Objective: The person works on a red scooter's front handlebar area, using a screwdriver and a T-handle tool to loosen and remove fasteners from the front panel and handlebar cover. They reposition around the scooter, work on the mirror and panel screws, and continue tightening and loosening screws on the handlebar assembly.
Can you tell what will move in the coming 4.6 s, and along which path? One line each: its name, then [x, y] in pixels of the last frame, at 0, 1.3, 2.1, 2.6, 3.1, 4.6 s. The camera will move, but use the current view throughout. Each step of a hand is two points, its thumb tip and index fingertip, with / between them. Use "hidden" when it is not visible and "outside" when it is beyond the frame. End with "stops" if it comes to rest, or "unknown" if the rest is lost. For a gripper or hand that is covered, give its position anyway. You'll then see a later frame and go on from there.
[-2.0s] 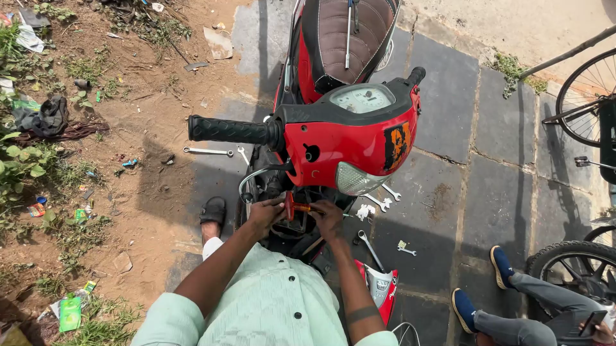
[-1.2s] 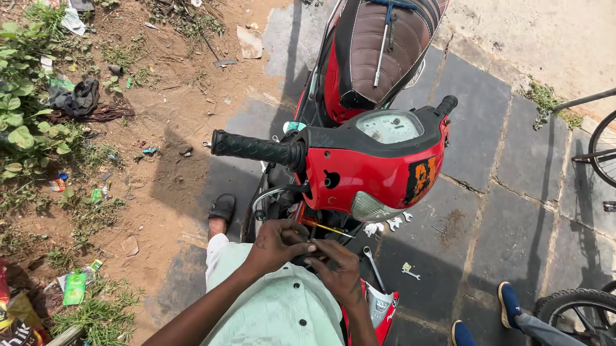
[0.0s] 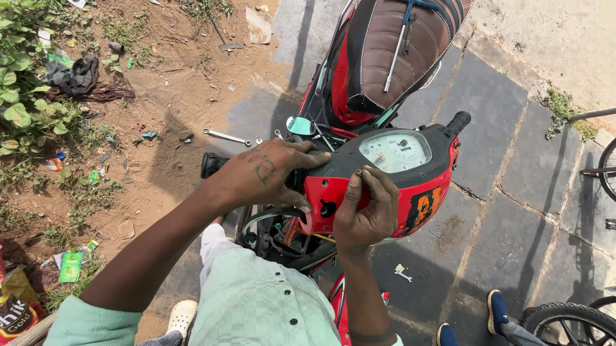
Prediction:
small metal screw: [359, 172] [328, 177] [322, 173] [320, 172] [322, 175] hidden
left hand: [305, 213]/[327, 156] [301, 192]/[324, 152] [304, 189]/[324, 154] stops
right hand: [360, 178]/[368, 172] [335, 186]/[338, 172] [326, 185]/[324, 171] [323, 179]/[325, 170] [331, 186]/[329, 170] [343, 186]/[337, 170]

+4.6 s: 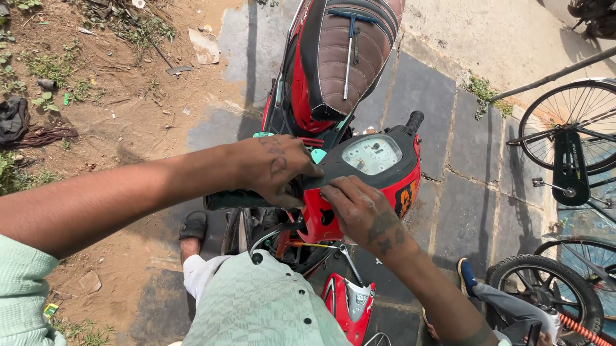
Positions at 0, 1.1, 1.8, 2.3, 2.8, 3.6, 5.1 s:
orange T-handle screwdriver: [292, 244] [292, 244] [292, 244] [292, 244] [292, 244] [292, 244] [424, 226]
left hand: [298, 211]/[316, 181] [302, 197]/[314, 152] [303, 213]/[312, 160] [304, 208]/[313, 152] [304, 208]/[310, 154] [305, 211]/[308, 151] [335, 159]/[347, 154]
right hand: [333, 203]/[326, 188] [327, 192]/[325, 178] [328, 195]/[328, 179] [335, 188]/[325, 174] [331, 185]/[322, 172] [328, 185]/[329, 184] [427, 196]/[463, 171]

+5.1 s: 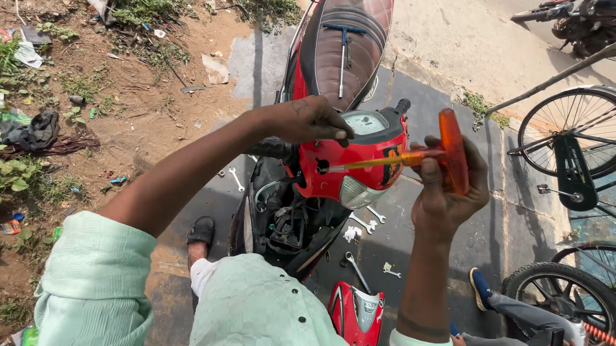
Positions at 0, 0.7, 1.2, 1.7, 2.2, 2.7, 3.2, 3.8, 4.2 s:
orange T-handle screwdriver: [419, 158] [417, 106] [410, 104] [412, 110] [411, 88] [418, 91] [415, 88] [413, 86] [407, 83]
left hand: [343, 138]/[354, 137] [329, 139]/[345, 127] [328, 140]/[344, 128] [319, 134]/[342, 127] [317, 131]/[341, 123] [310, 137]/[334, 115] [307, 152]/[330, 121] [311, 151]/[332, 123] [313, 152]/[335, 123]
right hand: [426, 160]/[456, 137] [426, 103]/[451, 80] [416, 112]/[441, 80] [418, 122]/[442, 89] [412, 98]/[432, 59] [395, 98]/[414, 62] [401, 102]/[412, 73] [378, 98]/[390, 85] [371, 103]/[379, 92]

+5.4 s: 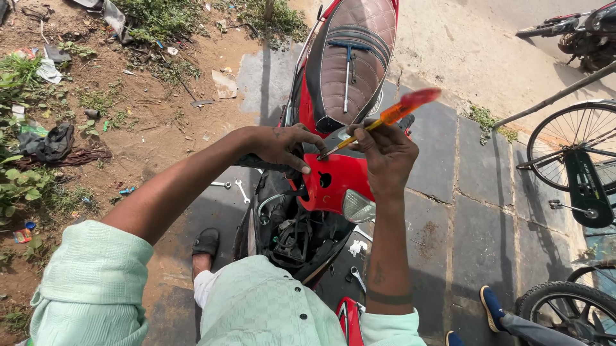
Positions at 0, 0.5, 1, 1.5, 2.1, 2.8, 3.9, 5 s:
orange T-handle screwdriver: [393, 114] [400, 123] [401, 119] [402, 126] [396, 121] [386, 110] [393, 107] [380, 138]
left hand: [307, 177]/[326, 153] [306, 177]/[323, 153] [308, 175]/[327, 151] [306, 178]/[325, 154] [311, 169]/[330, 136] [387, 133]/[400, 112] [416, 119]/[419, 78] [395, 97]/[408, 114]
right hand: [358, 132]/[363, 121] [361, 128]/[367, 119] [361, 128]/[360, 119] [364, 120]/[364, 111] [359, 126]/[359, 118] [346, 138]/[350, 128] [349, 142]/[354, 135] [415, 140]/[425, 124]

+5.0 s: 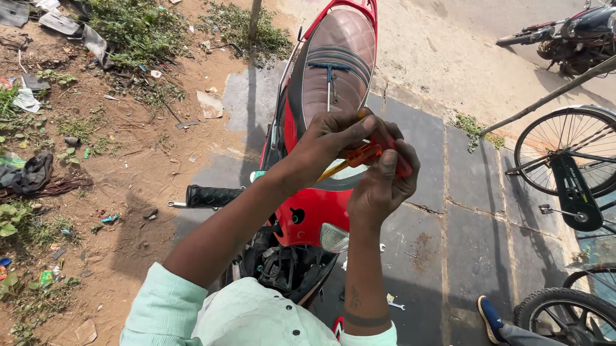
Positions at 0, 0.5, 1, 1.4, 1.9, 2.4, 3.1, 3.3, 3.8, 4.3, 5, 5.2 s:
orange T-handle screwdriver: [364, 155] [361, 166] [416, 189] [325, 314] [332, 332] [379, 290] [351, 247] [349, 235] [374, 217] stops
steel T-handle socket wrench: hidden hidden hidden hidden hidden hidden [322, 174] [322, 174] [354, 176] [384, 173] [570, 92] [593, 85]
small metal screw: hidden [288, 195] [349, 160] stops
left hand: [367, 119]/[381, 134] [379, 120]/[389, 143] [417, 159]/[435, 160] [346, 303]/[348, 287] outside/[342, 329] [400, 294]/[396, 281] [365, 236]/[356, 235] [362, 223]/[357, 222] [338, 216]/[339, 217] [353, 202]/[352, 203] [495, 114]/[489, 107] [510, 105]/[507, 98]
right hand: [390, 158]/[399, 142] [376, 161]/[394, 152] [372, 222]/[375, 204] [317, 330]/[315, 322] outside [385, 311]/[387, 302] [368, 233]/[366, 233] [366, 220]/[366, 219] [357, 200]/[355, 203] [384, 204]/[379, 208] [484, 165]/[480, 162] [484, 151]/[480, 150]

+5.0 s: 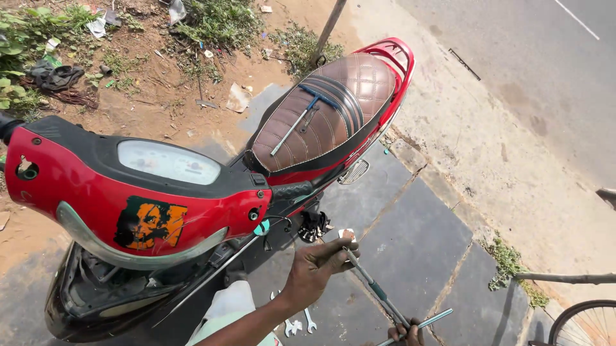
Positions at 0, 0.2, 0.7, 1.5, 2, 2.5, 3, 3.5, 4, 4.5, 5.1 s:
steel T-handle socket wrench: [378, 291] [337, 301] [261, 305] [381, 279] [295, 249] [242, 210] [258, 205] [242, 187] [253, 183] [220, 192] [220, 209]
left hand: [344, 254]/[353, 242] [310, 250]/[324, 240] [242, 235]/[259, 227] [248, 253]/[249, 253] [239, 237]/[230, 214] [216, 220]/[221, 215] [227, 213]/[231, 208] [265, 184]/[260, 162] [248, 196]/[251, 184] [235, 203]/[238, 190] [235, 209]/[240, 198]
right hand: [410, 316]/[408, 310] [404, 299]/[400, 293] [382, 277]/[370, 274] [426, 328]/[418, 327] [407, 223]/[400, 223] [317, 170]/[315, 155] [306, 192]/[283, 179] [287, 184]/[237, 163] [275, 171]/[253, 167] [248, 193]/[215, 188] [255, 219]/[246, 180]

